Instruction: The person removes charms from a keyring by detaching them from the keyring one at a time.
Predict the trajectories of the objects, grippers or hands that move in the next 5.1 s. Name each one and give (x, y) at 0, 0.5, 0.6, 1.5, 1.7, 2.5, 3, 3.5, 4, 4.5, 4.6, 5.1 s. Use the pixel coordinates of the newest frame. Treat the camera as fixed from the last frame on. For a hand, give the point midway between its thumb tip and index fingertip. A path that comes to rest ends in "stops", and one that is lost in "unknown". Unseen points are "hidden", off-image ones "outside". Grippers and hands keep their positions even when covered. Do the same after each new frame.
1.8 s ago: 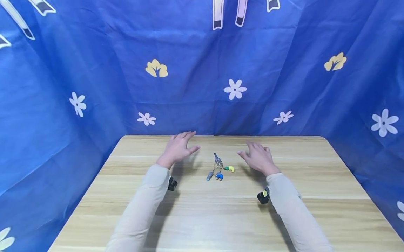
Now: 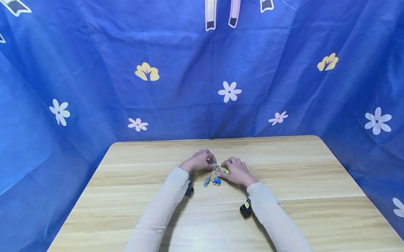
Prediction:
gray fish charm with ring: (207, 181) (206, 181) (207, 181) (207, 182) (207, 182) (206, 181) (209, 180) (212, 181) (216, 185) (218, 185) (220, 183) (219, 181)

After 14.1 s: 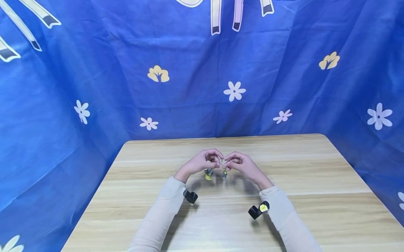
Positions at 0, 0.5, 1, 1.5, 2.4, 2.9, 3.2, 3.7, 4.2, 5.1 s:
gray fish charm with ring: (225, 174) (226, 174) (225, 174) (227, 174) (228, 174) (226, 172) (225, 173) (223, 172) (224, 171) (235, 170)
right hand: (215, 162) (215, 164) (215, 163) (216, 162) (217, 162) (216, 162) (215, 162) (214, 163) (213, 161) (226, 161)

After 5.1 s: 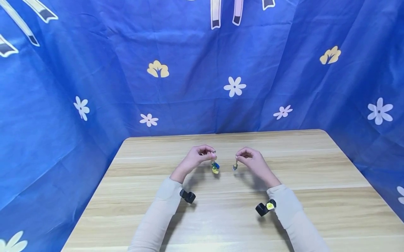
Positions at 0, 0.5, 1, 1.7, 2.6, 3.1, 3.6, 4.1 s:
gray fish charm with ring: (235, 166) (242, 168) (243, 166) stops
left hand: (204, 155) (205, 155) (204, 156) (200, 156) (204, 159) (206, 160) (210, 162) (209, 165)
right hand: (226, 157) (234, 159) (234, 154) (230, 151) (245, 141) (235, 148) (217, 161) (209, 168)

